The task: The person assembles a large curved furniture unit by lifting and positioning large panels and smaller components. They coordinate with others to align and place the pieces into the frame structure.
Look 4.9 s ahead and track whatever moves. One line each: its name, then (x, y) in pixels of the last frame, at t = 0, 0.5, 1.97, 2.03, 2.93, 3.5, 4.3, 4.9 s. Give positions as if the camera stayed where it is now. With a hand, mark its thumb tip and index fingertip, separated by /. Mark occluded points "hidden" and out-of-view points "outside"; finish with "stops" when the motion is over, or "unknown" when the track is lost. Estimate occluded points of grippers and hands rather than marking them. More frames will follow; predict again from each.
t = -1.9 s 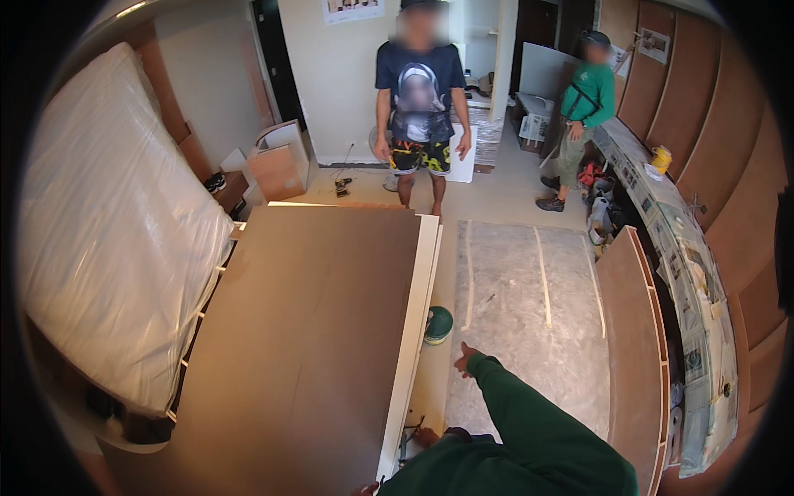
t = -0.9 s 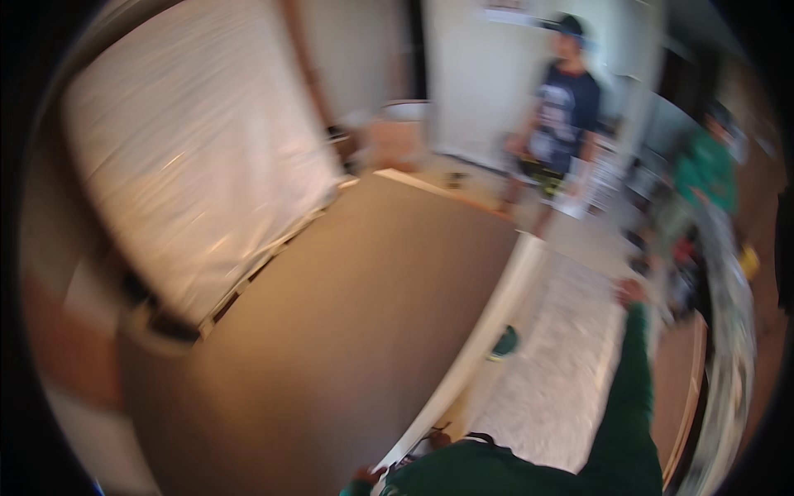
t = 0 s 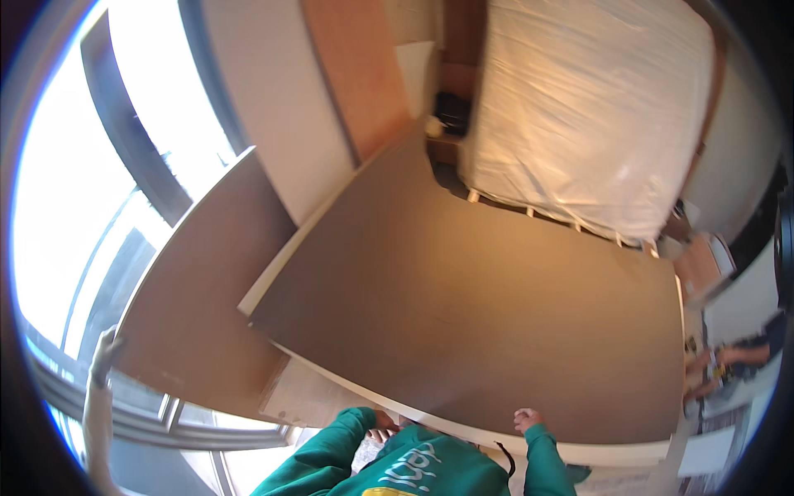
left hand: (401, 430)/(397, 434) (372, 416)/(366, 414) (385, 325)/(384, 324) (396, 331)/(394, 330) (371, 327)/(360, 317) (239, 73)/(212, 89) unknown
right hand: (515, 414)/(516, 412) (469, 489)/(463, 494) (519, 458)/(515, 461) (512, 464)/(510, 465) (490, 495)/outside (537, 432)/(534, 433) (491, 474)/(481, 480) (484, 485)/(477, 490)

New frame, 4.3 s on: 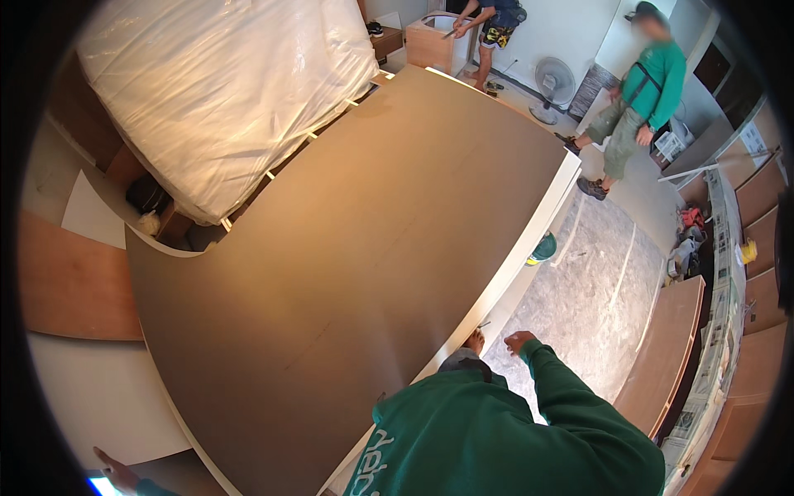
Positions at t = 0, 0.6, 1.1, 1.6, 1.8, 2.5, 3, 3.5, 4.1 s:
right hand: (507, 339)/(508, 348) (515, 347)/(517, 355) (507, 338)/(510, 343) (503, 333)/(507, 338) (501, 335)/(506, 340) (505, 332)/(507, 335) (521, 299)/(519, 298) (492, 265)/(491, 265) (532, 297)/(533, 298)

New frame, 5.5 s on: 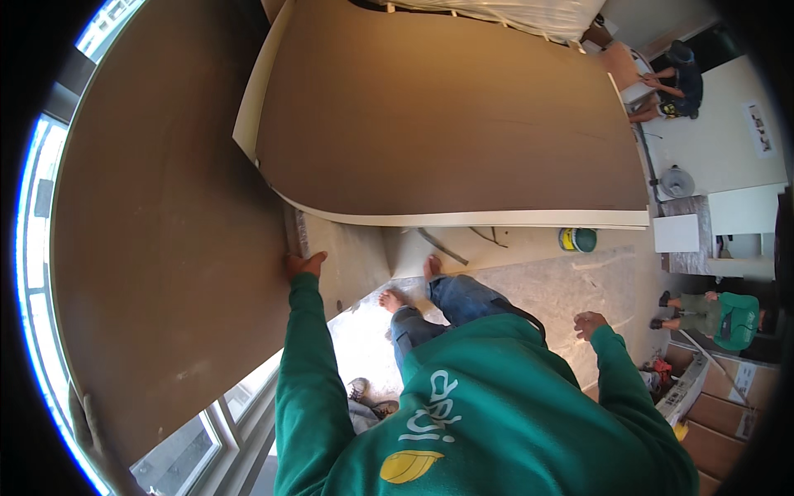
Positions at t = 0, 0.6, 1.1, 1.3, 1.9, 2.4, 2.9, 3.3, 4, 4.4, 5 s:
plastic-wrapped beige panel: (347, 260) (363, 242) (365, 251) (367, 246) (363, 228) (364, 259) (378, 265) (380, 283) (393, 282) (388, 287) (383, 289)
left hand: (324, 253)/(302, 255) (319, 285)/(298, 288) (330, 300)/(308, 304) (333, 297)/(311, 304) (340, 289)/(314, 300) (346, 285)/(334, 301) (354, 286)/(348, 305) (374, 323)/(343, 328) (395, 323)/(354, 320) (390, 327)/(355, 323) (385, 330)/(356, 323)
right hand: (576, 320)/(576, 321) (568, 302)/(566, 305) (558, 317)/(556, 320) (555, 334)/(554, 339) (415, 267)/(415, 281) (381, 295)/(377, 298) (394, 299)/(390, 305) (394, 339)/(388, 348) (428, 279)/(431, 285) (535, 311)/(538, 316) (514, 266)/(512, 268)

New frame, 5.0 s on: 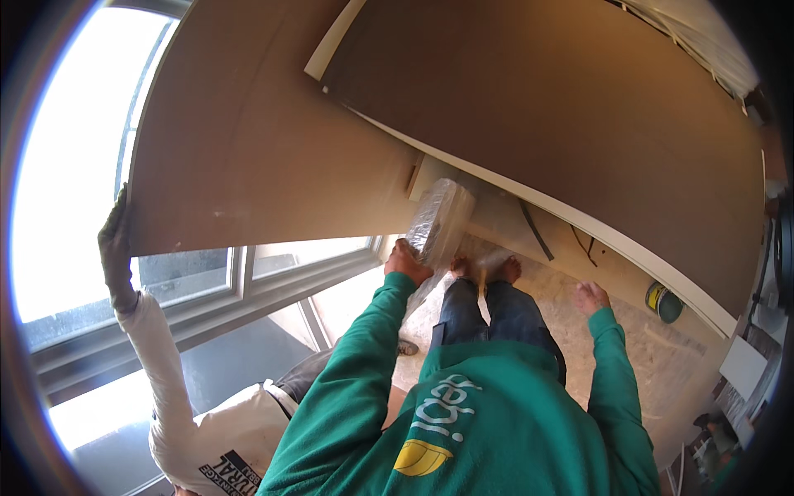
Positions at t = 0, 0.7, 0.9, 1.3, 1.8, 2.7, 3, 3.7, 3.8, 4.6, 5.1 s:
plastic-wrapped beige panel: (437, 229) (394, 248) (383, 249) (386, 246) (390, 247) (396, 224) stops
small white cabinet door with hinge holes: (429, 174) (429, 174) (429, 174) (429, 174) (429, 174) (433, 181) (427, 186) (447, 183) (452, 184) (470, 225) (537, 294)
left hand: (428, 270)/(407, 250) (371, 286)/(358, 265) (357, 284)/(343, 270) (355, 273)/(337, 255) (367, 239)/(358, 238) (432, 204)/(414, 191) (425, 194)/(406, 185) (439, 177)/(431, 174) (438, 176)/(430, 175) (456, 241)/(447, 245) (507, 319)/(500, 320)
right hand: (581, 286)/(580, 287) (577, 333)/(578, 334) (581, 318)/(582, 319) (571, 319)/(573, 318) (567, 353)/(565, 356) (550, 341)/(550, 344) (545, 347)/(544, 353) (545, 345)/(542, 350) (544, 349)/(541, 354) (536, 381)/(534, 382) (561, 392)/(534, 400)

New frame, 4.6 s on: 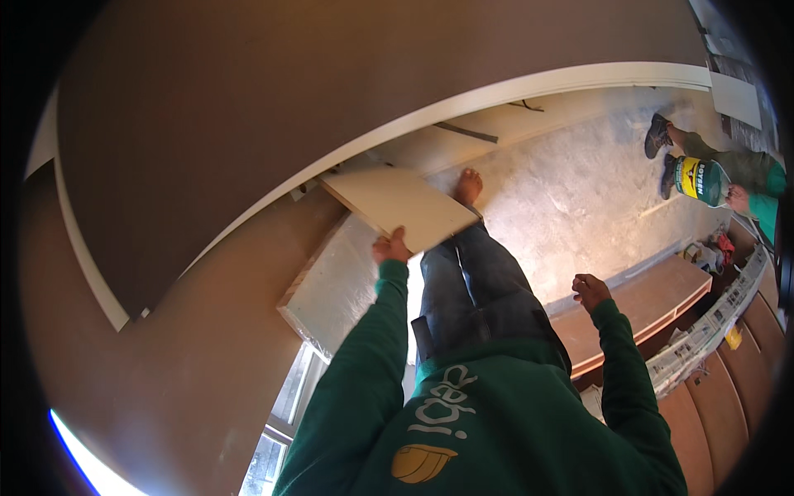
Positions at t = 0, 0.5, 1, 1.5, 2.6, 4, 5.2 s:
small white cabinet door with hinge holes: (399, 206) (517, 243) (559, 154) (465, 29) (442, 35) stops
small white cabinet door with hinge holes: (304, 188) (304, 188) (304, 188) hidden hidden (364, 173) (586, 228)
left hand: (401, 230)/(398, 238) (508, 282)/(503, 280) (535, 223)/(535, 211) (396, 81)/(395, 89) (387, 157)/(372, 166) (361, 181)/(366, 193) (570, 294)/(561, 297)
right hand: (578, 282)/(577, 279) (608, 273)/(589, 290) (619, 227)/(600, 224) (548, 90)/(536, 85) (500, 78)/(498, 81) (537, 230)/(547, 224) (609, 216)/(605, 238)

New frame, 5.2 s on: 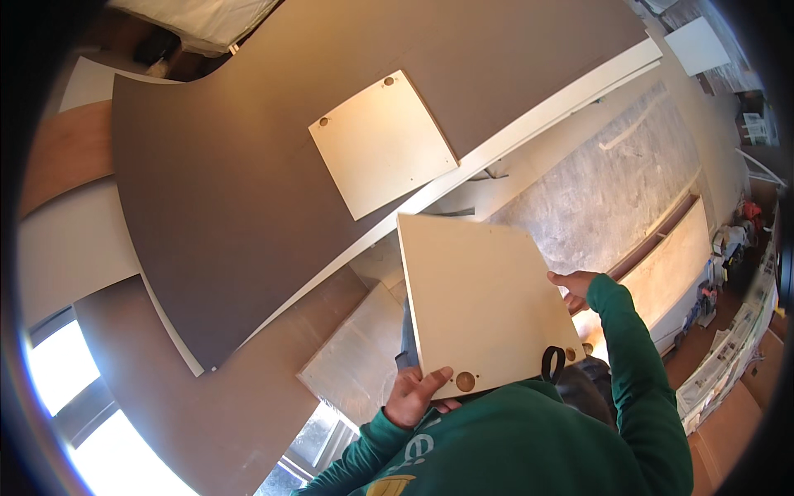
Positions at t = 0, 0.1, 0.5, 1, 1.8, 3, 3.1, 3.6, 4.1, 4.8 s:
small white cabinet door with hinge holes: (484, 304) (474, 273) (395, 160) (375, 149) (379, 150) (381, 143) stops
left hand: (445, 369)/(455, 370) (431, 350)/(443, 354) (354, 244)/(357, 249) (355, 231)/(354, 233) (367, 231)/(359, 227) (380, 234)/(379, 241) (397, 237)/(397, 242) (621, 295)/(646, 259) (386, 269)/(378, 273) (444, 266)/(429, 267)
right hand: (550, 273)/(563, 292) (552, 255)/(563, 267) (478, 152)/(495, 178) (439, 139)/(457, 156) (437, 151)/(455, 148) (471, 178)/(482, 173) (477, 206)/(489, 203) (656, 240)/(612, 199) (619, 317)/(618, 327) (636, 274)/(634, 274)

